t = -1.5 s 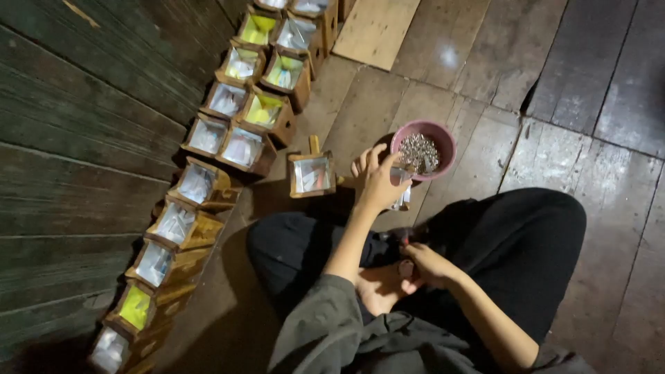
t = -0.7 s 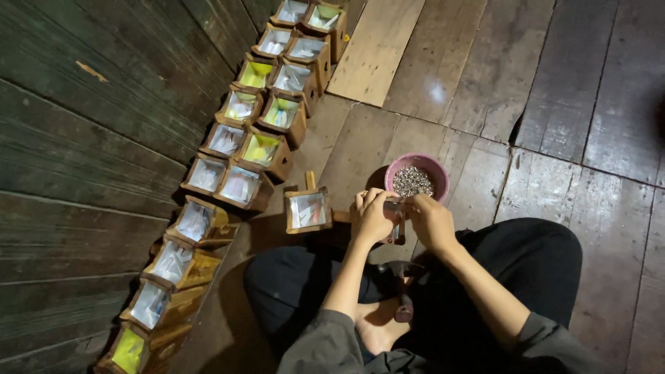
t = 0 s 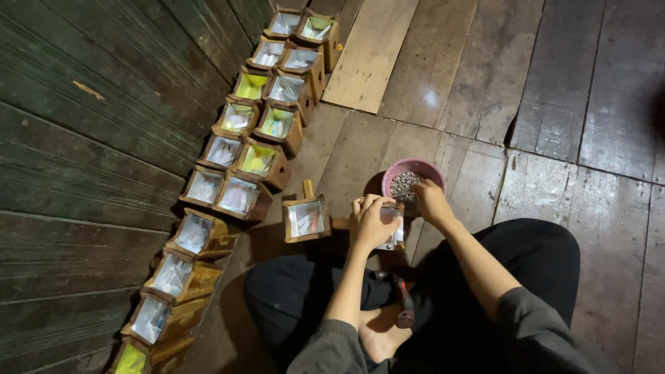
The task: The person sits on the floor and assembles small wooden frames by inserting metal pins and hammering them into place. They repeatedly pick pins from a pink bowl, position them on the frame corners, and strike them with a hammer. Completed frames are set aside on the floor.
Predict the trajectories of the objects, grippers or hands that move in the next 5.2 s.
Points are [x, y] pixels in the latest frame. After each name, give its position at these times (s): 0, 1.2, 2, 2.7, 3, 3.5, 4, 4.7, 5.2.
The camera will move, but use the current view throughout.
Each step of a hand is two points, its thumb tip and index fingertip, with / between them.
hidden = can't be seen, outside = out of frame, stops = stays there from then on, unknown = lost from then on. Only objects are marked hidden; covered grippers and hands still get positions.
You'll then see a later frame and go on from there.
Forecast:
claw hammer with red and black handle: [402, 294] [402, 294] [402, 294] [402, 294] [402, 294] [402, 294] [403, 278] [435, 241] [416, 231]
right hand: [417, 193]/[408, 191] [417, 188]/[419, 180] [403, 216]/[406, 214] [397, 212]/[403, 214] [400, 215]/[405, 214] [408, 258]/[413, 263] [396, 293]/[411, 289] [435, 270]/[440, 239] [416, 259]/[423, 228]

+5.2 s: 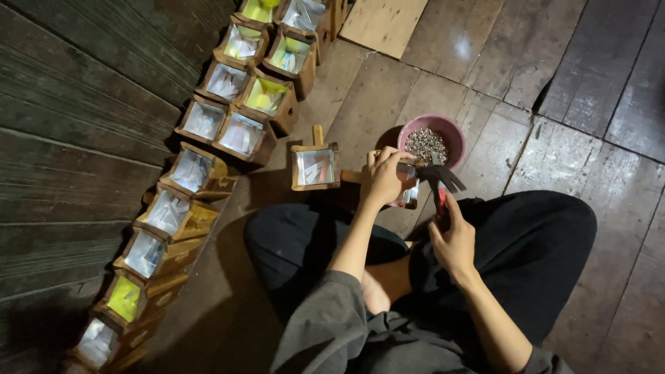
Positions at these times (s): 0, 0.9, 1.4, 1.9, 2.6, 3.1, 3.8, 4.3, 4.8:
claw hammer with red and black handle: [442, 194] [441, 193] [443, 191] [442, 192] [448, 194] [457, 192] [470, 191] [444, 199] [455, 215]
left hand: [419, 178]/[409, 161] [409, 180]/[409, 162] [413, 187]/[410, 163] [412, 190]/[412, 162] [410, 189]/[409, 162] [415, 191]/[411, 162] [417, 193]/[411, 163] [412, 185]/[410, 162] [411, 186]/[411, 162]
right hand: [432, 222]/[444, 192] [442, 224]/[448, 189] [444, 222]/[450, 189] [448, 224]/[451, 190] [449, 225]/[454, 194] [451, 215]/[456, 205] [461, 214]/[473, 185] [447, 227]/[450, 199] [445, 236]/[449, 217]

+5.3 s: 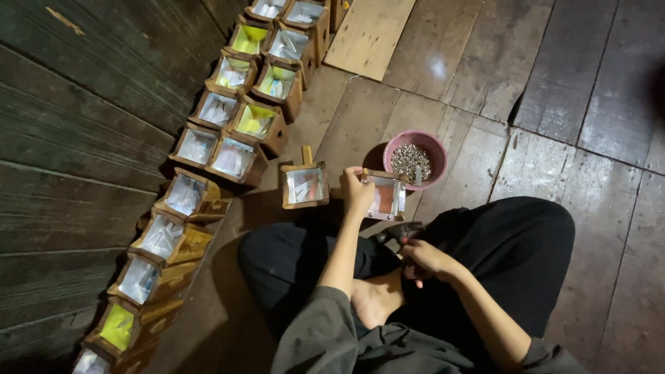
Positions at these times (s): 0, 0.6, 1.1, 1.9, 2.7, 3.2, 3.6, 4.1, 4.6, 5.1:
claw hammer with red and black handle: [408, 249] [396, 252] [397, 250] [386, 253] [380, 255] [367, 268] [367, 268] [367, 268] [379, 252] [377, 250]
square wooden frame box with handle: [382, 196] [381, 189] [374, 198] [370, 207] [369, 205] [365, 207] stops
left hand: [368, 180]/[360, 172] [386, 176]/[396, 169] [394, 196]/[407, 195] [349, 206]/[326, 195] [348, 205]/[328, 202] [352, 209]/[329, 203] [400, 242]/[406, 229] [352, 208]/[351, 205] [336, 202]/[336, 199] [336, 201]/[336, 198]
right hand: [401, 253]/[399, 256] [387, 259]/[396, 260] [388, 259]/[397, 260] [400, 249]/[390, 247] [395, 245]/[386, 245] [411, 237]/[401, 224] [408, 229]/[401, 219] [395, 230]/[404, 212] [383, 257]/[399, 254] [376, 264]/[396, 263]

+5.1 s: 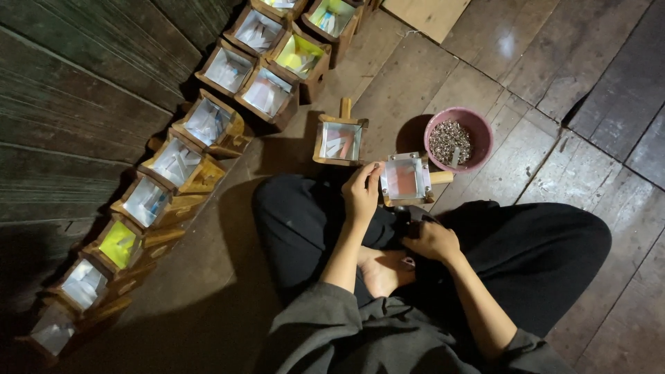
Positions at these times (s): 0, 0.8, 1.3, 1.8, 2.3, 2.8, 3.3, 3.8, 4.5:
claw hammer with red and black handle: [414, 226] [420, 231] [421, 193] [399, 189] [416, 183] [402, 183] [423, 179] [406, 189] [420, 187]
right hand: [399, 239]/[416, 242] [433, 259]/[415, 232] [422, 224]/[428, 192] [407, 223]/[407, 186] [422, 217]/[424, 189] [409, 221]/[411, 182] [426, 220]/[429, 187] [411, 224]/[412, 190] [423, 225]/[424, 186]

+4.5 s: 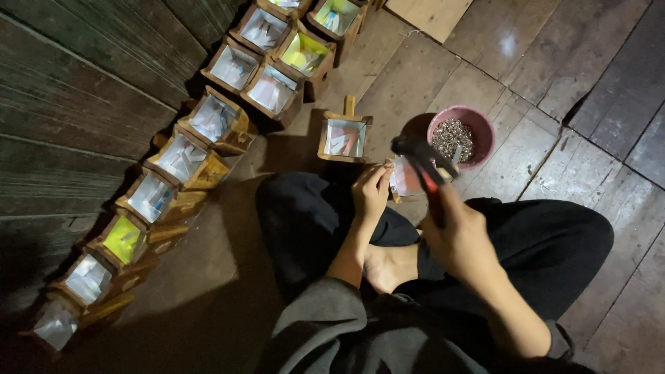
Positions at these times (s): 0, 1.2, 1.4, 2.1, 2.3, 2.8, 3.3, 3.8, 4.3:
claw hammer with red and black handle: [428, 179] [413, 183] [417, 185] [504, 185] [499, 207] [419, 239] [413, 242] stops
left hand: [393, 167]/[392, 165] [387, 165]/[388, 166] [393, 167]/[391, 169] [397, 167]/[395, 165] [399, 169]/[397, 166] [399, 170]/[400, 161] [400, 168]/[400, 162] [392, 161]/[398, 166] [368, 168]/[377, 169]
right hand: [429, 219]/[429, 181] [419, 216]/[421, 194] [423, 220]/[426, 195] [488, 200]/[489, 198] [486, 212]/[486, 218] [412, 232]/[406, 243] [474, 169]/[480, 163] [470, 147]/[473, 150] [476, 144]/[481, 147]

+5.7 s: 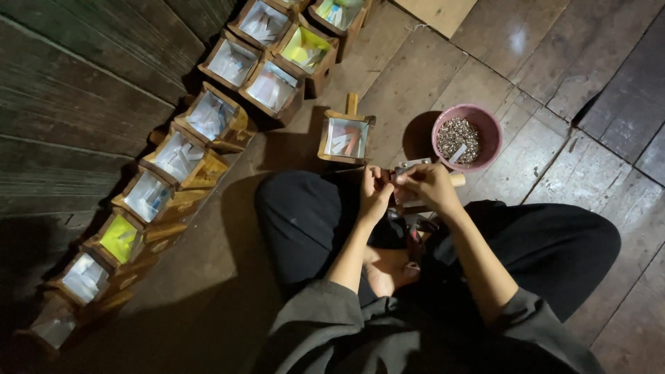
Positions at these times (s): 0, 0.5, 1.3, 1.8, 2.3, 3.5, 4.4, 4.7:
claw hammer with red and black handle: [412, 247] [412, 247] [412, 247] [413, 237] [425, 253] [424, 199] [431, 190] [446, 188]
left hand: [392, 184]/[382, 177] [391, 184]/[380, 176] [392, 182]/[380, 177] [394, 181]/[380, 177] [396, 180]/[382, 176] [395, 181]/[380, 178] [408, 210]/[390, 160] [429, 202]/[392, 174]
right hand: [390, 184]/[393, 183] [387, 176]/[392, 180] [425, 189]/[422, 207] [396, 241]/[416, 247] [423, 283]/[413, 264] [423, 228]/[425, 194] [433, 220]/[436, 193] [441, 216]/[446, 201]

